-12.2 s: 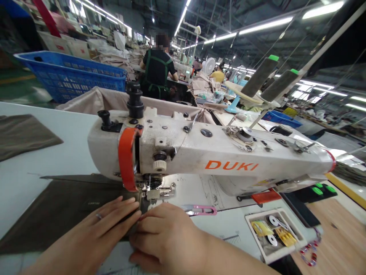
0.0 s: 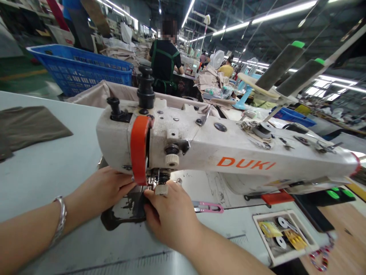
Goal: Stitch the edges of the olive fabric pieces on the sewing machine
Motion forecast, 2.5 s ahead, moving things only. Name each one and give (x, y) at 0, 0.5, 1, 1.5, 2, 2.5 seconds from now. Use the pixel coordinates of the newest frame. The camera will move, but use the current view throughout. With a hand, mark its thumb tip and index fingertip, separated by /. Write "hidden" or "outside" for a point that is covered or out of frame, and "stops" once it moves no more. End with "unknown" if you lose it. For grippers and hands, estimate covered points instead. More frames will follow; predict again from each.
olive fabric piece: (121, 183) (87, 218) (86, 220) (89, 198) (90, 183) (95, 182)
right hand: (146, 205)/(145, 199) (148, 221)/(140, 215) (144, 225)/(142, 222) (149, 218)/(141, 207) (160, 201)/(153, 195) (147, 206)/(145, 207)

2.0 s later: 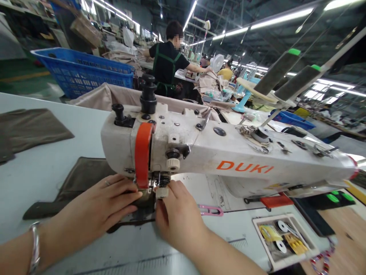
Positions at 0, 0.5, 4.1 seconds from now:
right hand: (160, 204)/(153, 197) (147, 209)/(145, 209) (161, 203)/(155, 200)

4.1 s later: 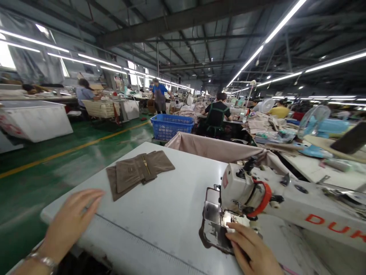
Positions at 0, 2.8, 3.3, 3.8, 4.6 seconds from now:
olive fabric piece: (141, 170) outside (158, 247) (172, 218) (166, 220)
right hand: (235, 243)/(227, 237) outside outside (218, 248)/(219, 249) (218, 258)/(218, 250)

